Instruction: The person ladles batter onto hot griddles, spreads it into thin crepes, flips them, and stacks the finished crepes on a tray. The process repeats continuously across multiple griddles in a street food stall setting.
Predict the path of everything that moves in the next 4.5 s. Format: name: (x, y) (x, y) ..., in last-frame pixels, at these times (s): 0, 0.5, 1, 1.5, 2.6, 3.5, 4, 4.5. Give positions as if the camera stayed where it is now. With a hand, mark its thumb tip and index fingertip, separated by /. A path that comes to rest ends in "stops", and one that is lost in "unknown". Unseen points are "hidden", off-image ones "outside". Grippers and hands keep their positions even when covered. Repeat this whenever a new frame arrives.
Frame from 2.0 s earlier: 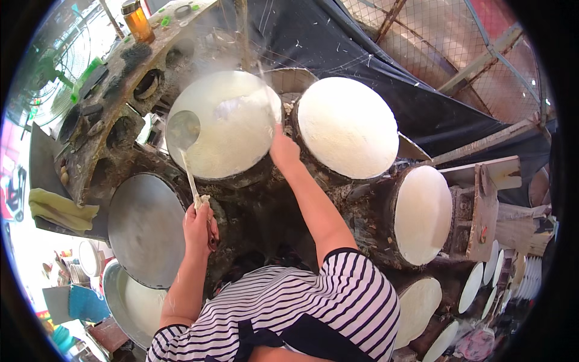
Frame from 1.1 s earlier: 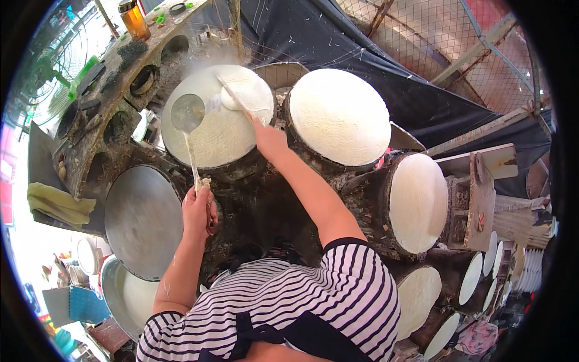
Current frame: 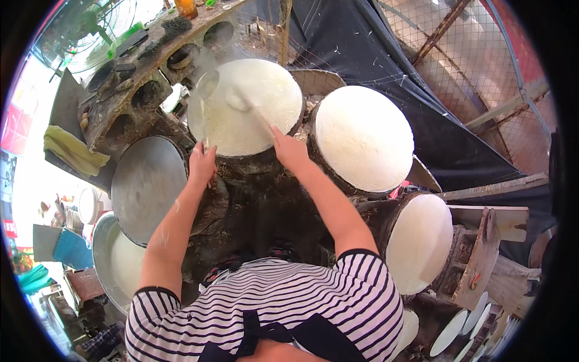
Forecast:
metal ladle: (204, 118) (206, 129) (123, 151) (96, 241) (133, 296) (142, 300) (149, 311) (142, 298)
long wooden spreader stick: (260, 118) (221, 176) (247, 167) (307, 177) (144, 302) (150, 299) (157, 309) (155, 304)
thin round crepe: (405, 331) (405, 331) (405, 331) (405, 331) (405, 331) outside outside outside
left hand: (214, 147)/(211, 147) (206, 145)/(211, 148) (109, 185)/(113, 190) (98, 263)/(103, 263) (141, 306)/(136, 293) (148, 306)/(147, 300) (151, 313)/(151, 311) (141, 310)/(142, 301)
right hand: (277, 141)/(275, 129) (223, 170)/(226, 159) (263, 180)/(258, 171) (317, 221)/(322, 207) (198, 296)/(199, 287) outside outside outside

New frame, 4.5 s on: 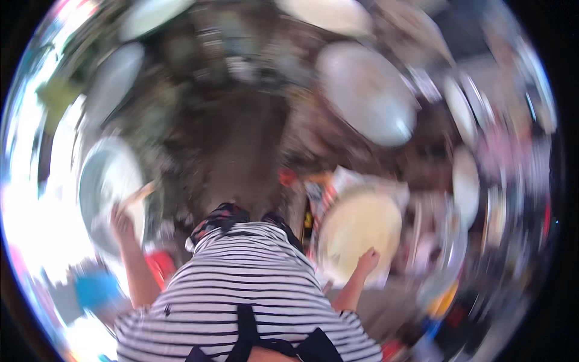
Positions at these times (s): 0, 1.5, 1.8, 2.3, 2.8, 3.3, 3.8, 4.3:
metal ladle: (114, 195) (129, 189) (99, 182) (57, 199) (49, 130) (95, 60) (102, 73) (96, 81)
long wooden spreader stick: (129, 199) (121, 164) (93, 153) (59, 114) (111, 65) (139, 51) (134, 59) (128, 62)
left hand: (116, 212)/(116, 204) (136, 183)/(139, 184) (102, 189)/(103, 189) (64, 201)/(67, 199) (53, 146)/(56, 145) (101, 64)/(104, 67) (113, 82)/(109, 86) (109, 93)/(104, 96)
right hand: (371, 248)/(370, 251) (126, 146)/(127, 148) (101, 127)/(102, 130) (66, 101)/(58, 108) (131, 70)/(130, 73) (155, 55)/(152, 58) (147, 64)/(143, 61) (142, 70)/(138, 66)

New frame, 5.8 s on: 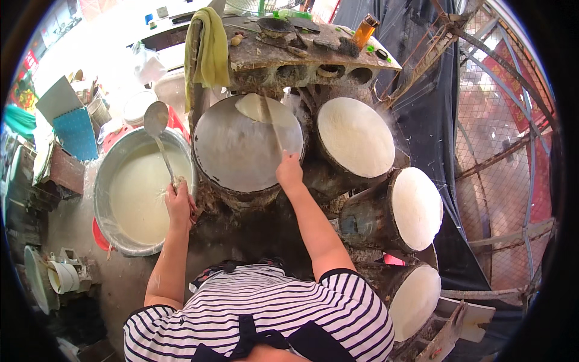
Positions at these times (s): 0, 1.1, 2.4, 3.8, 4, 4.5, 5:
metal ladle: (165, 154) (148, 187) (148, 215) (131, 229) (135, 226) (144, 228) (152, 229)
long wooden spreader stick: (278, 140) (253, 137) (248, 127) (208, 196) (242, 207) (256, 202) (278, 202)
left hand: (184, 181)/(184, 185) (172, 206)/(175, 210) (172, 226)/(176, 231) (148, 245)/(150, 248) (152, 242)/(153, 245) (161, 243)/(163, 250) (167, 239)/(171, 246)
right hand: (283, 162)/(286, 151) (268, 155)/(264, 146) (273, 129)/(263, 127) (208, 213)/(207, 218) (241, 217)/(236, 224) (259, 213)/(254, 223) (281, 206)/(278, 218)

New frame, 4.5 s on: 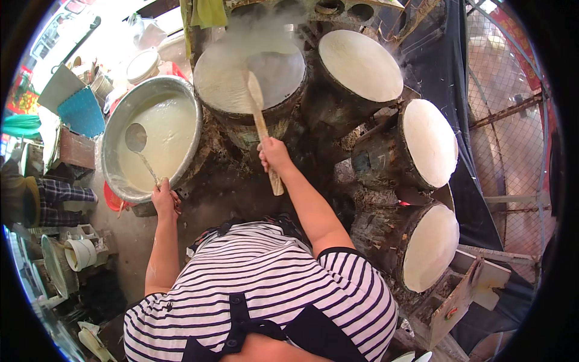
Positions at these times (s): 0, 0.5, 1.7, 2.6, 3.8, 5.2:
metal ladle: (147, 165) (155, 164) (167, 164) (161, 162) (172, 132) (194, 81)
long wooden spreader stick: (261, 127) (283, 125) (304, 100) (297, 72) (282, 94) (271, 94)
left hand: (164, 178)/(167, 186) (171, 173)/(174, 181) (185, 173)/(190, 181) (178, 175)/(182, 183) (189, 152)/(191, 159) (176, 92)/(173, 98)
right hand: (264, 138)/(260, 149) (287, 129)/(284, 143) (306, 107)/(307, 116) (302, 81)/(301, 69) (287, 112)/(287, 97) (265, 117)/(268, 107)

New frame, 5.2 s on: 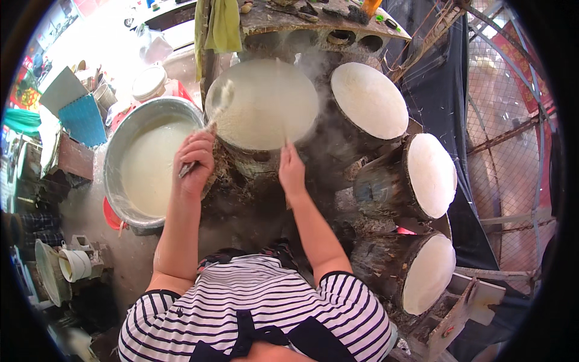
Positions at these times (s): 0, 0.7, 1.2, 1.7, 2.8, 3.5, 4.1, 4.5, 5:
metal ladle: (214, 119) (162, 156) (166, 169) (174, 167) (195, 191) (183, 203) (150, 179) (150, 199) (163, 190)
long wooden spreader stick: (285, 131) (297, 134) (196, 186) (183, 176) (214, 192) (192, 204) (166, 199) (163, 224) (189, 174)
thin round crepe: (429, 273) (429, 273) (429, 273) (429, 273) (465, 305) outside outside stops
left hand: (194, 129)/(191, 136) (154, 177)/(158, 186) (163, 185)/(174, 183) (171, 181)/(175, 172) (208, 207)/(209, 205) (181, 208)/(182, 205) (147, 192)/(154, 187) (157, 214)/(166, 217) (172, 203)/(175, 207)
right hand: (278, 155)/(281, 144) (302, 155)/(304, 139) (202, 208)/(204, 186) (398, 268)/(407, 261) (452, 333)/(448, 335) outside (251, 354)/(243, 352) (172, 233)/(172, 235) (207, 179)/(211, 180)

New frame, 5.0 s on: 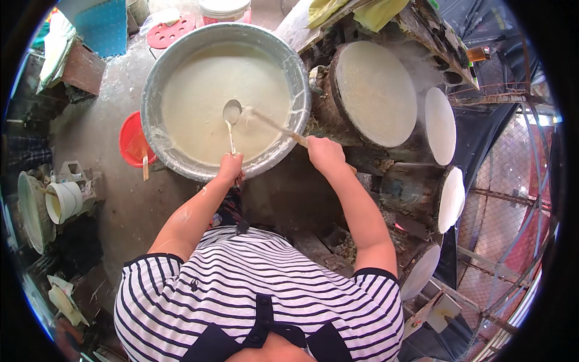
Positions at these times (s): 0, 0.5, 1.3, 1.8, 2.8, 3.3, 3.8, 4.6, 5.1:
metal ladle: (231, 136) (257, 131) (256, 143) (410, 243) (352, 334) (361, 331) (372, 331) (384, 322) (388, 318)
long wooden spreader stick: (288, 133) (297, 146) (390, 157) (378, 285) (325, 322) (336, 327) (336, 330) (345, 328) (346, 331)
left hand: (242, 154)/(242, 159) (258, 142)/(256, 148) (242, 162)/(238, 175) (393, 241)/(388, 243) (354, 322)/(354, 321) (363, 315)/(365, 317) (368, 318)/(370, 318) (377, 311)/(378, 310) (379, 307)/(380, 305)
right hand: (312, 147)/(314, 149) (317, 161)/(317, 161) (392, 175)/(397, 166) (358, 283)/(358, 280) (324, 312)/(323, 314) (332, 314)/(331, 319) (335, 318)/(334, 321) (339, 321)/(338, 324) (342, 319)/(341, 322)

